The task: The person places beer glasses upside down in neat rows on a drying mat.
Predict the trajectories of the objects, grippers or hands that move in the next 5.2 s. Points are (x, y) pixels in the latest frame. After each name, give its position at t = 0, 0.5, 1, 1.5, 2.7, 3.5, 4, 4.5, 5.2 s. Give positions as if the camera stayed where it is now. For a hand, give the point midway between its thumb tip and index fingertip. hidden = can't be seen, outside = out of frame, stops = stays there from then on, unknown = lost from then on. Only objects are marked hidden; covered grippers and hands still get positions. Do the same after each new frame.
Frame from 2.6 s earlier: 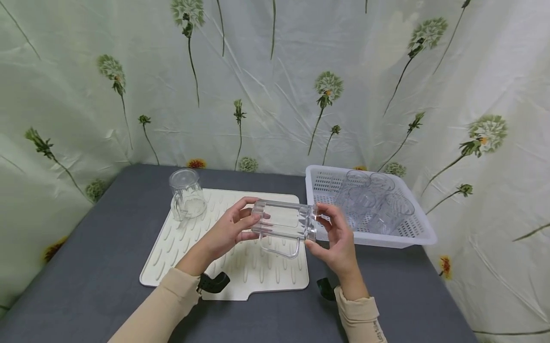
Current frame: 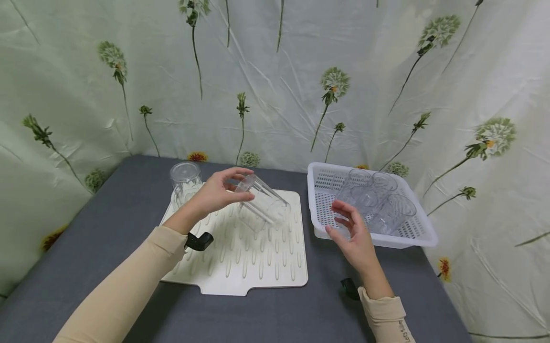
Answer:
clear beer glass with handle: (262, 198) (258, 195) (250, 191) (248, 190) (237, 190) stops
left hand: (251, 185) (251, 184) (246, 180) (245, 176) (238, 177) stops
right hand: (330, 216) (342, 210) (355, 203) (364, 199) (371, 197) (368, 194) (365, 193) (362, 195) (360, 196)

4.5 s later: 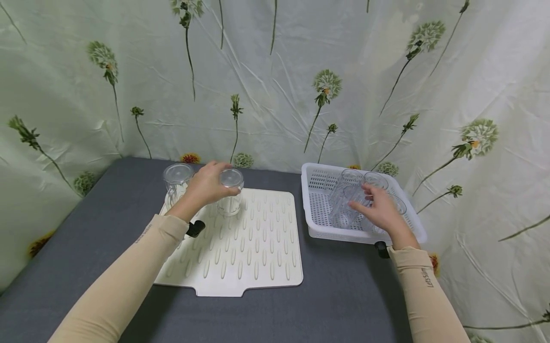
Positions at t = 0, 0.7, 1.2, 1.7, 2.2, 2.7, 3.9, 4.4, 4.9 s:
left hand: (232, 179) (232, 180) (233, 180) (235, 177) (241, 178) (251, 190) (266, 218) (266, 225) (268, 226)

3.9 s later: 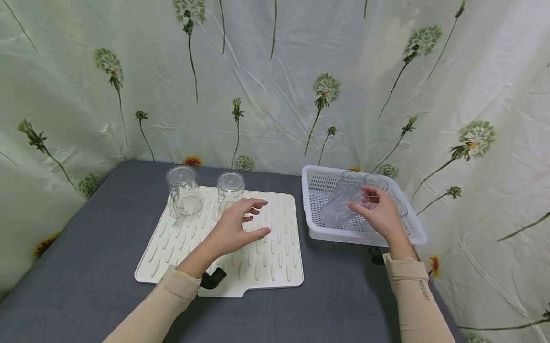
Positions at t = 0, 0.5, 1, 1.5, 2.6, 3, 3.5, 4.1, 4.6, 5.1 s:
clear beer glass with handle: (343, 206) (342, 205) (340, 204) (337, 205) (325, 208) (315, 211) (298, 216) (290, 219) stops
left hand: (266, 218) (267, 225) (269, 226) (279, 232) (262, 212) (257, 208) (254, 206) (261, 214) (267, 219) (267, 219)
right hand: (354, 196) (358, 195) (359, 194) (361, 197) (353, 205) (343, 208) (324, 213) (316, 217) stops

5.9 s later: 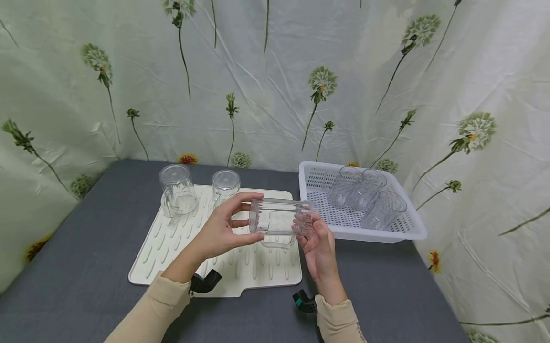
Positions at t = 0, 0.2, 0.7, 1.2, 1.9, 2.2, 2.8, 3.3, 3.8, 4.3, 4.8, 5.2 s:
clear beer glass with handle: (280, 217) (279, 217) (277, 213) (275, 202) (272, 190) (271, 188) (270, 187) (269, 188) (272, 190) (272, 195) stops
left hand: (260, 218) (259, 218) (257, 213) (258, 200) (260, 187) (262, 184) (265, 182) (266, 182) (269, 182) stops
right hand: (307, 215) (306, 216) (308, 215) (307, 215) (314, 215) (316, 215) (324, 214) stops

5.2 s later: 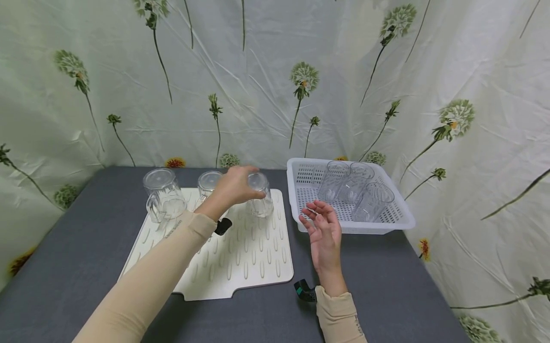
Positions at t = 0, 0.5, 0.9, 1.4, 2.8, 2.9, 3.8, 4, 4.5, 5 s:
right hand: (314, 210) (314, 209) (314, 207) (313, 203) (325, 186) (325, 185) (330, 172) (331, 170) (333, 169) (334, 168)

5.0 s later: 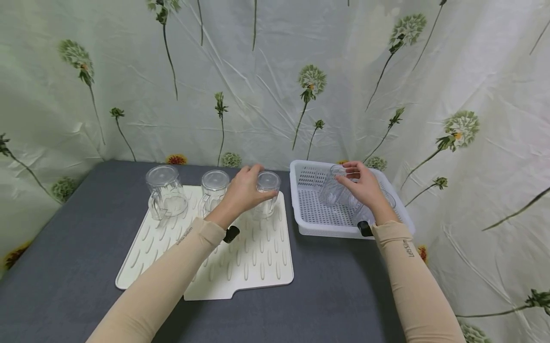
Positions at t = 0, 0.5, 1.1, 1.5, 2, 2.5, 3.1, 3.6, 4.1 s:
clear beer glass with handle: (333, 185) (334, 186) (334, 186) (334, 186) (333, 186) (333, 189) (332, 192) (331, 195) (331, 197)
left hand: (268, 182) (267, 183) (264, 189) (260, 196) (254, 209) (248, 220) (245, 228) (246, 232) (249, 236)
right hand: (339, 172) (339, 172) (336, 172) (336, 172) (336, 172) (336, 174) (335, 178) (333, 180) (333, 183)

